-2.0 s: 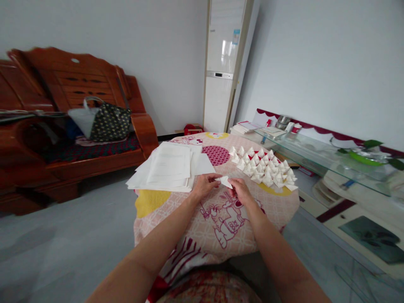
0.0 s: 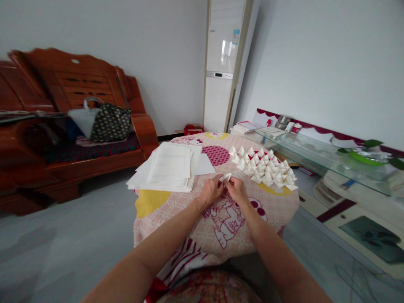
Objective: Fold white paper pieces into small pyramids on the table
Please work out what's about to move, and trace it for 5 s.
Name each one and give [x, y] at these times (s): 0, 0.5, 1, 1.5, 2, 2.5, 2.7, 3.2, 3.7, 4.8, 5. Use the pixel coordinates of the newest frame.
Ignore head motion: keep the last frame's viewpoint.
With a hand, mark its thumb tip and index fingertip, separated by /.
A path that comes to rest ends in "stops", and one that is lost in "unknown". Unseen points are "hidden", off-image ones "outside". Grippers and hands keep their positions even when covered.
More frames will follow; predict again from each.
small folded white paper: [226, 178] [223, 178] [223, 178] [220, 183] [219, 182] [220, 185] [220, 183] [220, 182] [223, 180] [222, 188] [222, 185]
left hand: [222, 184]/[224, 176] [220, 182]/[223, 175] [220, 180]/[223, 176] [221, 175]/[217, 182] [219, 176]/[217, 181] [221, 178]/[219, 183] [220, 177]/[219, 181] [220, 175]/[217, 183] [223, 177]/[218, 185] stops
right hand: [225, 181]/[227, 187] [225, 182]/[221, 182] [229, 181]/[221, 177] [227, 182]/[217, 180] [223, 179]/[221, 185] [222, 181]/[222, 188] [220, 184]/[220, 191] [221, 186]/[222, 192] [223, 183]/[225, 190] stops

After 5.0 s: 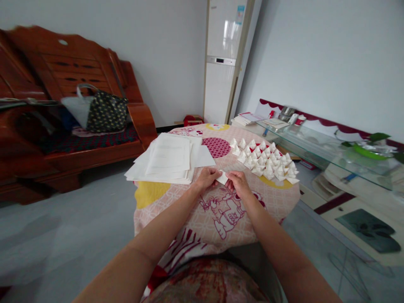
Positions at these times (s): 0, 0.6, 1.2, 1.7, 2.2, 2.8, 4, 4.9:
left hand: [223, 172]/[218, 180] [221, 169]/[216, 178] [220, 173]/[217, 180] [218, 178]/[221, 174] stops
right hand: [225, 173]/[226, 182] [223, 177]/[225, 184] [225, 175]/[224, 177] [226, 178]/[223, 172] [229, 183]/[225, 178] [229, 180]/[231, 186] [228, 178]/[228, 181] [229, 180]/[230, 182]

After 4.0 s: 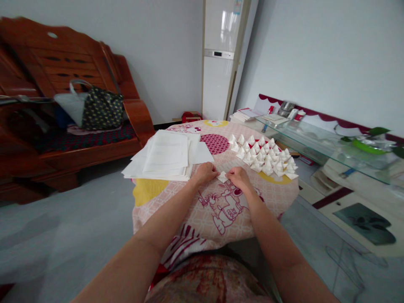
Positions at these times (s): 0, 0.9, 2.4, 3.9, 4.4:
left hand: [217, 174]/[215, 176] [219, 175]/[223, 176] [217, 175]/[221, 173] [223, 172]/[222, 170] [226, 174]/[221, 172]

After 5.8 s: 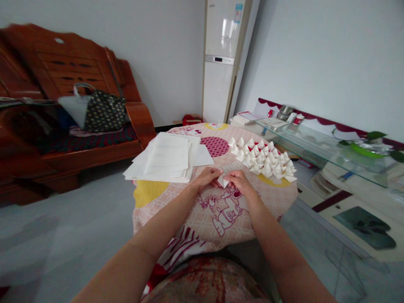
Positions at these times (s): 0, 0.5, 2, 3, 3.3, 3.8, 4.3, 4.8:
left hand: [226, 173]/[220, 179] [223, 173]/[218, 176] [218, 178]/[220, 180] stops

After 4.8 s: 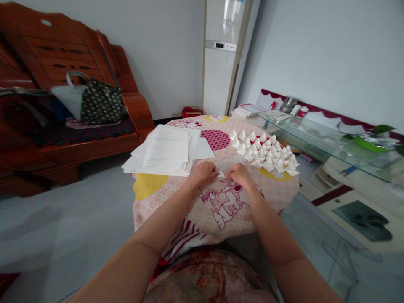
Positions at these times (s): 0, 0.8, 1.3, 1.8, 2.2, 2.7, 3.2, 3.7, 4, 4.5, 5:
small folded white paper: [222, 174] [220, 174] [220, 174] [220, 175] [221, 174] [223, 172] [223, 169] stops
left hand: [217, 173]/[213, 174] [216, 172]/[213, 176] [214, 173]/[213, 175] [215, 174]/[211, 175] [215, 174]/[216, 174] [219, 174]/[221, 169] [222, 170]/[221, 164] [221, 170]/[221, 163] [224, 172]/[220, 175] stops

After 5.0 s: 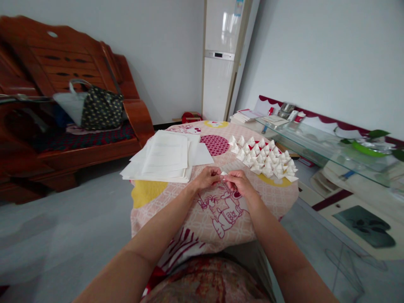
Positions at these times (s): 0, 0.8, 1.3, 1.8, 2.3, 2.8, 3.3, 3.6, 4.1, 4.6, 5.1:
left hand: [226, 178]/[220, 181] [222, 176]/[221, 175] [219, 178]/[220, 174] [217, 178]/[216, 177] [216, 178]/[217, 176] [219, 177]/[220, 176] [216, 175]/[218, 176] stops
right hand: [224, 177]/[229, 186] [224, 174]/[226, 184] [227, 171]/[225, 173] [228, 175]/[226, 175] [224, 177]/[221, 178] [225, 177]/[221, 178] [223, 176]/[220, 178] [223, 176]/[220, 179] [226, 176]/[223, 178] [226, 175]/[226, 177] [228, 175]/[226, 175]

